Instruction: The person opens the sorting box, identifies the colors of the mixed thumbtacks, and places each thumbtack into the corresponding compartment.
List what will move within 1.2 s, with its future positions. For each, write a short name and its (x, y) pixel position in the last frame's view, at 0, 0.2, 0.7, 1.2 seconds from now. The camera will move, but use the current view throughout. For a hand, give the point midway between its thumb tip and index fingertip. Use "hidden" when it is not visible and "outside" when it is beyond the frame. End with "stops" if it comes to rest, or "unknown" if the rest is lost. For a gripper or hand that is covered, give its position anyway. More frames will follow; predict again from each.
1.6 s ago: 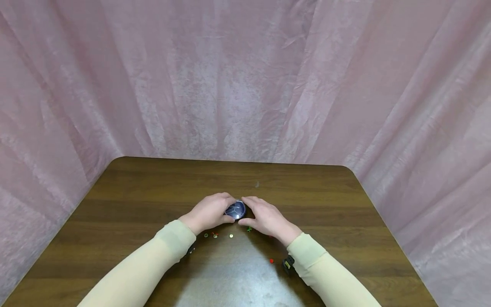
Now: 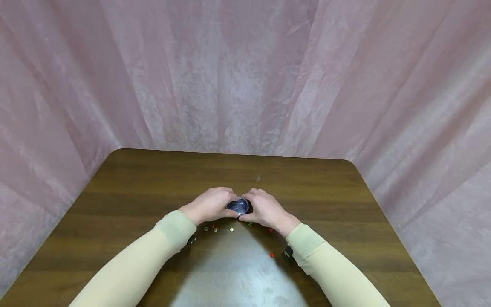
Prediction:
left hand: (237, 211) (237, 208) (235, 194) (232, 191)

